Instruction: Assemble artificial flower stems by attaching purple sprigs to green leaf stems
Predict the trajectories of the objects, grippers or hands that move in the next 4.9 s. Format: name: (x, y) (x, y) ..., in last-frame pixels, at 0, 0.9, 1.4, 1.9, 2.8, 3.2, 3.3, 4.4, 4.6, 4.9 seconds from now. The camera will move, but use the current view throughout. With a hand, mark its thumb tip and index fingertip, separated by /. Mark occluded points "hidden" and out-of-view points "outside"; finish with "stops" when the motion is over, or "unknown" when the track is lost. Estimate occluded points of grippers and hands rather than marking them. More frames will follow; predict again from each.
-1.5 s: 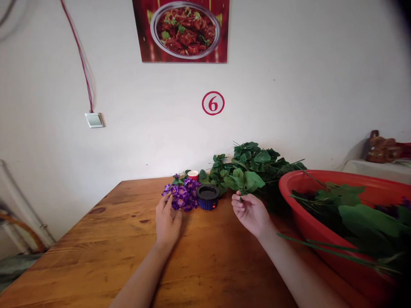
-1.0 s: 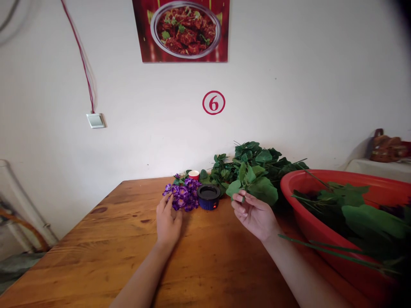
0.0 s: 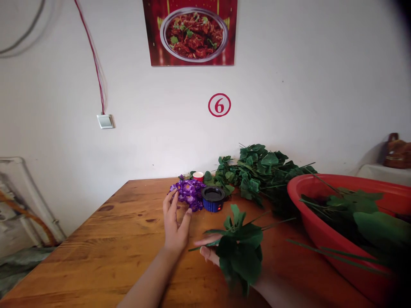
green leaf stem: (243, 229) (249, 217) (251, 226) (241, 279) (202, 227) (205, 223) (204, 223) (198, 225) (194, 219) (195, 229)
purple flower sprig: (187, 192) (220, 208) (218, 200) (227, 200) (243, 200) (247, 201) (249, 197) (249, 198) (248, 196) (248, 201)
left hand: (188, 210)/(181, 192) (205, 227)/(216, 211) (204, 224)/(212, 209) (210, 228)/(219, 214) (171, 242)/(167, 249) (181, 232)/(183, 224) (181, 233)/(179, 227) (182, 225)/(171, 235) (179, 222)/(170, 234) (177, 226)/(168, 241)

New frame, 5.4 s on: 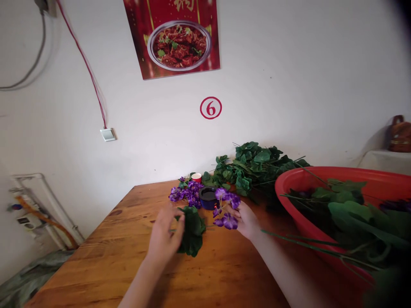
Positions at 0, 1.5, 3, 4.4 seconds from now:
purple flower sprig: hidden (214, 208) (206, 226) (206, 232)
left hand: (183, 217)/(184, 217) (209, 224)/(218, 231) (213, 235)/(213, 241) (207, 236)/(209, 247)

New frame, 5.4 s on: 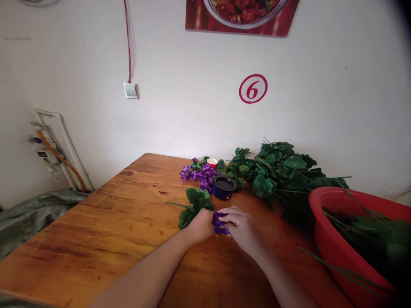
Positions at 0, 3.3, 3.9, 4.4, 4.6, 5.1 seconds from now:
purple flower sprig: (220, 223) (242, 200) (229, 179) (224, 179) stops
right hand: (225, 222)/(217, 222) (245, 200)/(245, 199) (232, 179)/(230, 177) (227, 179)/(224, 178) stops

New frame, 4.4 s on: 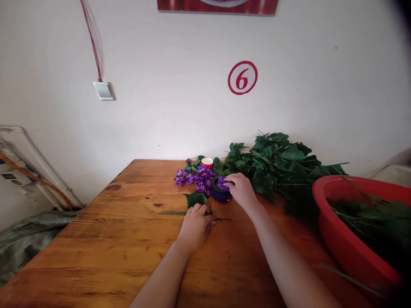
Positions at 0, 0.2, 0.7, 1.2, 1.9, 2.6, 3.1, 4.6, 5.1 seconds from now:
green leaf stem: (196, 204) (196, 204) (194, 205) (193, 206) (189, 210) (193, 222) (195, 224) (193, 221) (192, 221)
purple flower sprig: (223, 183) (222, 182) (223, 182) (225, 181) (227, 182) (237, 210) (234, 216) (234, 221) (234, 221)
left hand: (214, 221)/(217, 219) (213, 221)/(217, 219) (213, 222)/(212, 223) (212, 221)/(212, 222) (216, 224)/(213, 227) (220, 224)/(218, 229) (217, 228)/(217, 228) stops
right hand: (226, 182)/(223, 181) (226, 183)/(223, 182) (227, 182)/(223, 181) (227, 180)/(224, 180) (230, 181)/(228, 179) (238, 209)/(238, 208) (234, 212)/(234, 212) (231, 230)/(232, 211) (230, 226)/(229, 220)

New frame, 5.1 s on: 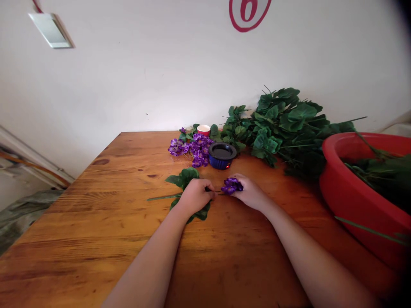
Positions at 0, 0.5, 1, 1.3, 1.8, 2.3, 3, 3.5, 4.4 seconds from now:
green leaf stem: (186, 188) (188, 189) (187, 188) (187, 188) (188, 187) (187, 185) (203, 183) stops
purple flower sprig: (232, 186) (229, 183) (228, 183) (227, 184) (226, 185) (232, 180) (240, 173) (235, 177) (235, 176)
left hand: (215, 194)/(215, 196) (214, 194)/(216, 196) (217, 195)/(216, 196) (217, 194)/(215, 196) (217, 195)/(216, 196) (217, 191)/(215, 190) (205, 173)/(200, 176) (213, 177)/(185, 182) unknown
right hand: (227, 190)/(226, 185) (225, 189)/(226, 186) (225, 188)/(225, 185) (224, 189)/(225, 187) (225, 189)/(225, 190) (228, 182)/(229, 183) (238, 176)/(237, 175) (233, 179)/(234, 170) (235, 188)/(226, 203)

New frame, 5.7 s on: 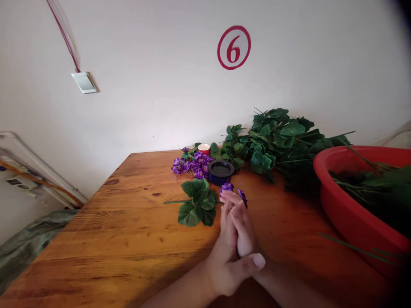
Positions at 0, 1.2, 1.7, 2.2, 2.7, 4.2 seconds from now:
green leaf stem: (196, 202) (196, 202) (196, 195) (193, 191) (200, 210) (193, 207)
left hand: (262, 264)/(242, 206) (280, 291)/(265, 221) (214, 211)/(218, 210) (207, 209)/(208, 210) (217, 212)/(216, 217) (214, 212)/(213, 215)
right hand: (234, 210)/(222, 197) (232, 213)/(237, 228) (253, 182)/(252, 178) (230, 201)/(235, 203) (234, 196)/(232, 198) (209, 217)/(200, 215)

